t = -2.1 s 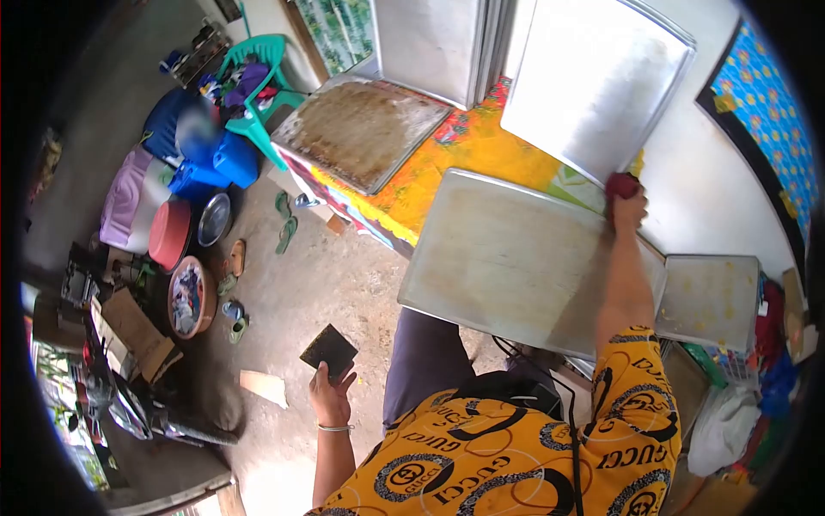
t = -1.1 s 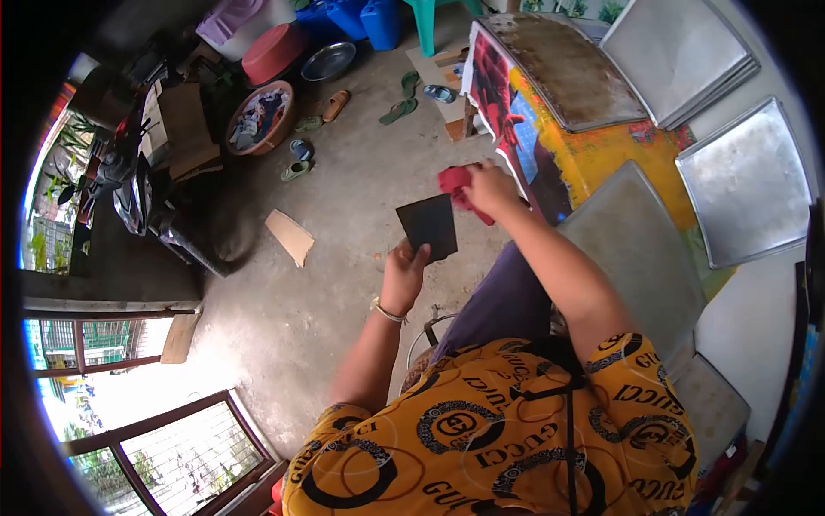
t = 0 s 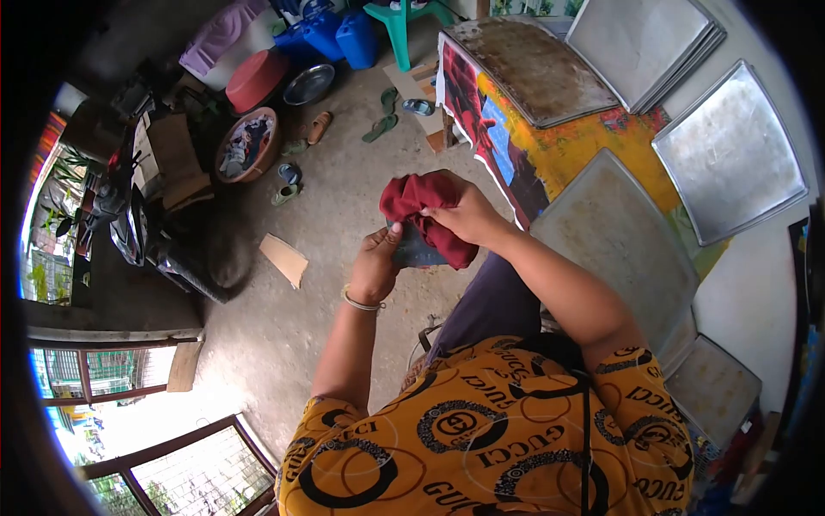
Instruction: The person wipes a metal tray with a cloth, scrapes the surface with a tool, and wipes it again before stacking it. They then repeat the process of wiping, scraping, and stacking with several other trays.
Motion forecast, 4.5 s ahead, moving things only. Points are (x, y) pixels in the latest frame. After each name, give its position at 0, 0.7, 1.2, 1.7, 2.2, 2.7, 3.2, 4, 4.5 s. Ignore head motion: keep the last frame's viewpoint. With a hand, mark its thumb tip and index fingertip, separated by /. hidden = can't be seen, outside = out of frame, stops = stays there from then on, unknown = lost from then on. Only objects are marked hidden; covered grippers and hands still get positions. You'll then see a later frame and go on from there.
dark red cloth: (423, 210) (484, 198) (685, 287) (694, 388) (697, 346) (598, 249) (594, 217) (605, 224) (627, 183)
black square scraper: (419, 245) (384, 211) (501, 153) (537, 104) stops
left hand: (394, 222)/(416, 227) (363, 219)/(364, 248) (487, 151)/(495, 154) (531, 92)/(525, 101) (516, 226)/(524, 238) (511, 214)/(542, 224) (524, 220)/(543, 232) (537, 227)/(541, 234) (563, 203)/(547, 201)
right hand: (423, 209)/(423, 182) (478, 209)/(463, 184) (706, 294)/(717, 270) (704, 394)/(713, 384) (721, 360)/(718, 346) (593, 265)/(606, 234) (569, 212)/(576, 202) (572, 208)/(580, 203) (602, 159)/(610, 161)

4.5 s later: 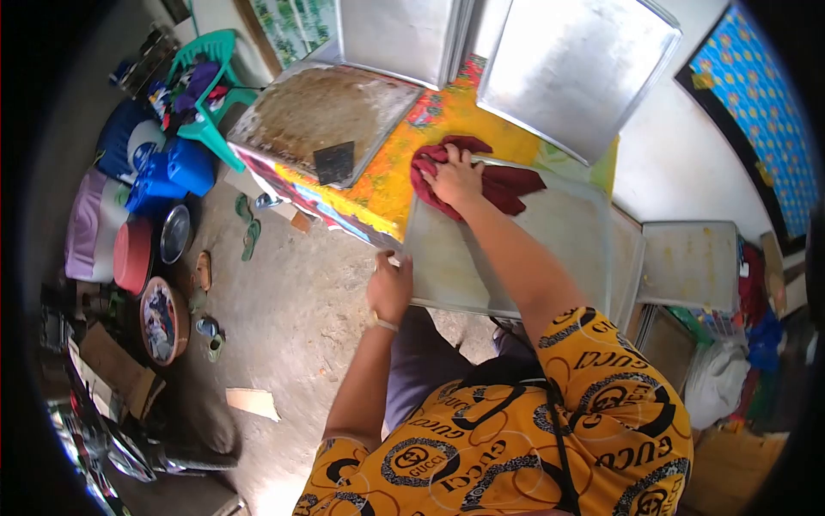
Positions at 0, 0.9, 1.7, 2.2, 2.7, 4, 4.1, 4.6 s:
dark red cloth: (467, 175) (601, 208) (616, 366) (653, 332) (705, 288) (533, 258) (532, 257) (476, 273)
left hand: (406, 257)/(393, 262) (414, 231)/(407, 246) (413, 228)/(403, 235) (402, 330)/(378, 313) (409, 432)/(388, 406) (418, 408)/(384, 393) (411, 389)/(386, 370) (436, 312)/(428, 268)
right hand: (425, 174)/(437, 165) (594, 195)/(605, 198) (622, 353)/(631, 339) (677, 325)/(676, 322) (765, 269)/(755, 247) (516, 259)/(524, 232) (520, 257)/(526, 235) (470, 269)/(475, 244)

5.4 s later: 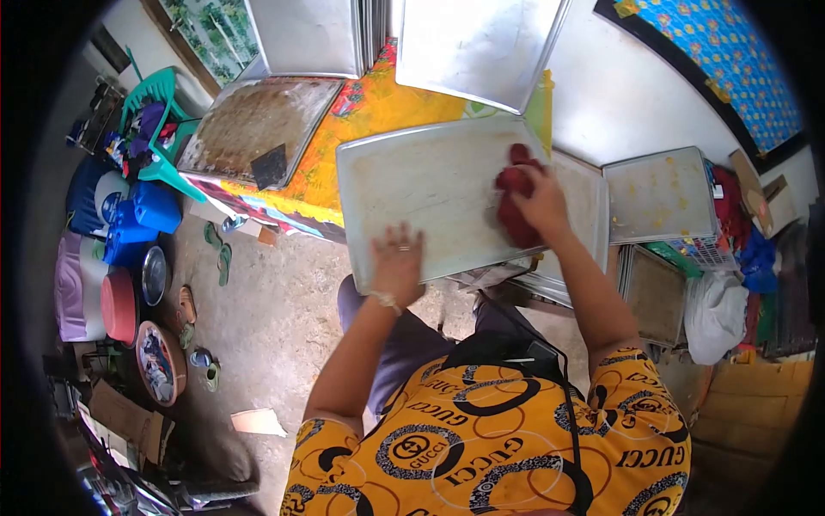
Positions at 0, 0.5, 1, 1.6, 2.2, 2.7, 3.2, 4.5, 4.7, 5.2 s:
dark red cloth: (518, 196) (435, 176) (511, 143) (570, 290) (623, 292) (609, 210) (590, 200) (709, 141) hidden (448, 148)
metal baking tray: (445, 201) (445, 202) (443, 204) (452, 198) (468, 89) (386, 38) (444, 124) (416, 184) (390, 133) (387, 200)
left hand: (418, 275)/(412, 231) (438, 267)/(435, 228) (435, 266)/(436, 226) (430, 264)/(436, 227) (389, 230)/(385, 204) (288, 308)/(300, 233) (340, 315)/(350, 215) (372, 421)/(336, 352) (338, 407)/(292, 343) (345, 358)/(303, 317)
right hand: (514, 196)/(518, 170) (417, 182)/(412, 161) (504, 135)/(506, 123) (565, 291)/(568, 270) (637, 277)/(639, 261) (630, 184)/(632, 149) (561, 228)/(606, 190) unknown

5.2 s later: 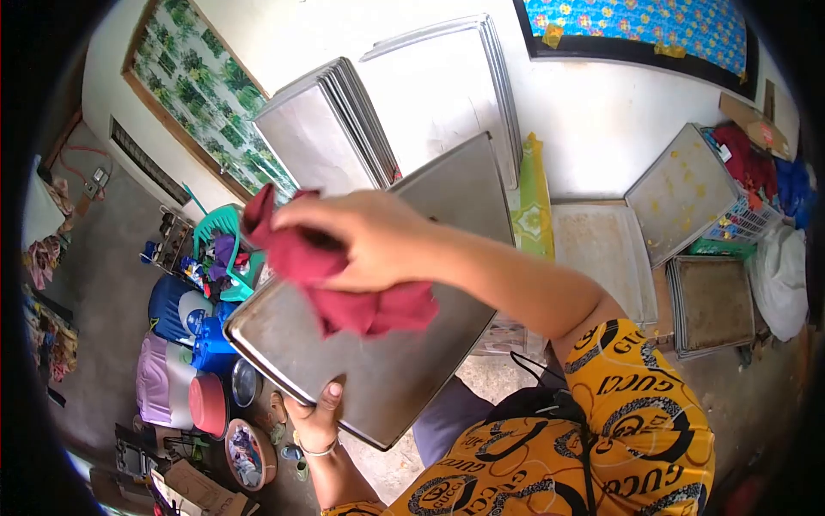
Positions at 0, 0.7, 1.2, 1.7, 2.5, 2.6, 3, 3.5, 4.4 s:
dark red cloth: (329, 268) (508, 162) (351, 159) (295, 289) (481, 105) (492, 153) (489, 197) (473, 234) (456, 309)
metal baking tray: (393, 297) (398, 313) (391, 292) (415, 225) (395, 229) (391, 236) (331, 243) (248, 317) (206, 301)
left hand: (339, 386)/(321, 367) (348, 408)/(331, 391) (315, 437)/(325, 367) (375, 311)/(350, 279) (377, 299)/(370, 285) (378, 299)/(369, 283) (316, 353)/(285, 323) (234, 385)/(223, 368) (182, 404)/(195, 379)
right hand: (320, 276)/(293, 224) (498, 135)/(502, 120) (257, 95)/(256, 31) (285, 291)/(222, 273) (486, 67)/(488, 59) (500, 113)/(500, 104) (490, 151)/(490, 148) (459, 193)/(484, 171) (450, 322)/(437, 315)

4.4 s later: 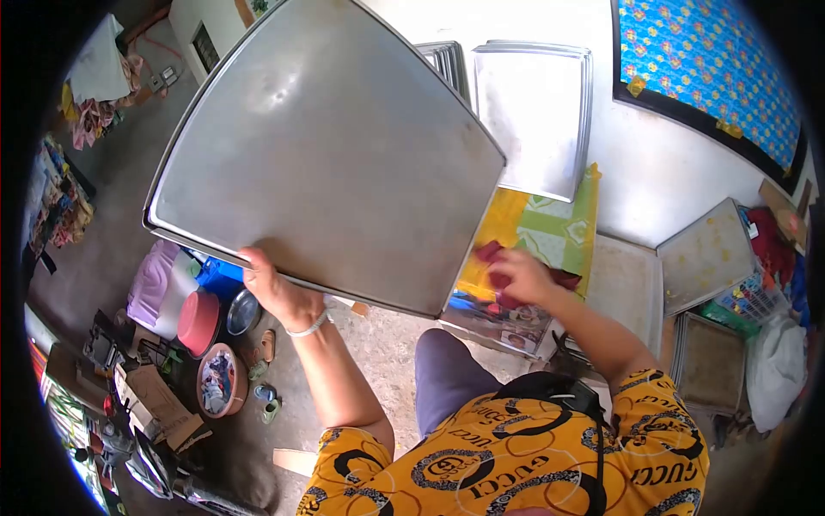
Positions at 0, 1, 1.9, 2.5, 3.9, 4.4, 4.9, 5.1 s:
dark red cloth: (512, 273) (578, 262) (445, 274) (397, 232) hidden (544, 261) stops
metal baking tray: (329, 161) (432, 232) (409, 186) (452, 197) (455, 168) (553, 75) (530, 120) (532, 122)
left hand: (244, 249)/(267, 234) (333, 244)/(345, 225) (366, 263)/(371, 236) (355, 267)/(368, 238) (314, 218)/(327, 193) (464, 242)/(441, 224) (468, 247)/(449, 230) (468, 248)/(449, 231)
right hand: (502, 284)/(494, 274) (554, 310)/(545, 306) (442, 272)/(431, 236) (389, 228)/(372, 203) (588, 196)/(581, 198) (615, 104)/(614, 105) (576, 140)/(576, 148) (574, 141)/(586, 148)

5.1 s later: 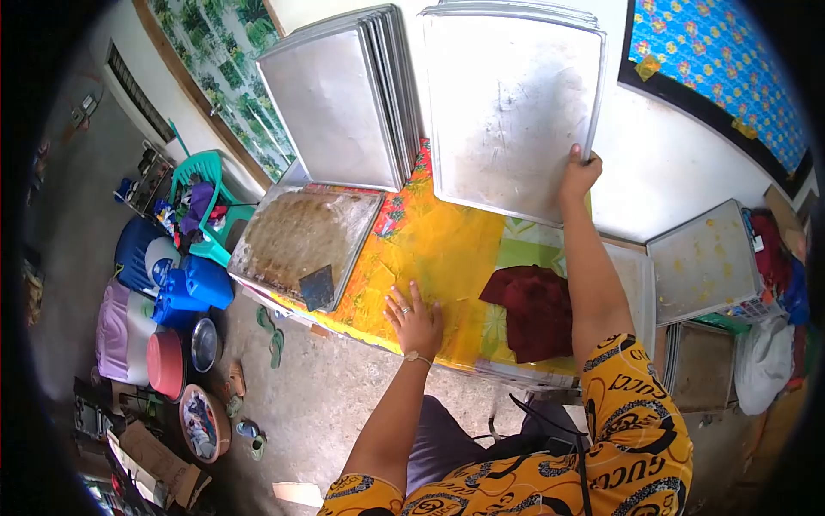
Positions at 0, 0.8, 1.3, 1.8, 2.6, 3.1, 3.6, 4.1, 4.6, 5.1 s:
metal baking tray: (512, 116) (508, 114) (511, 135) stops
stained metal baking tray: (624, 297) (624, 297) (624, 297) (624, 297) (624, 297) (624, 297) (624, 297) (612, 313) (618, 313) (691, 324)
right hand: (573, 144)/(586, 152) (523, 196)/(510, 166) (635, 361)/(643, 361) (630, 356)/(610, 337) (639, 355)/(641, 349) (623, 388)/(617, 389) (637, 372)/(633, 373) (639, 363)/(635, 369) (652, 353)/(638, 348) (718, 347)/(710, 346)

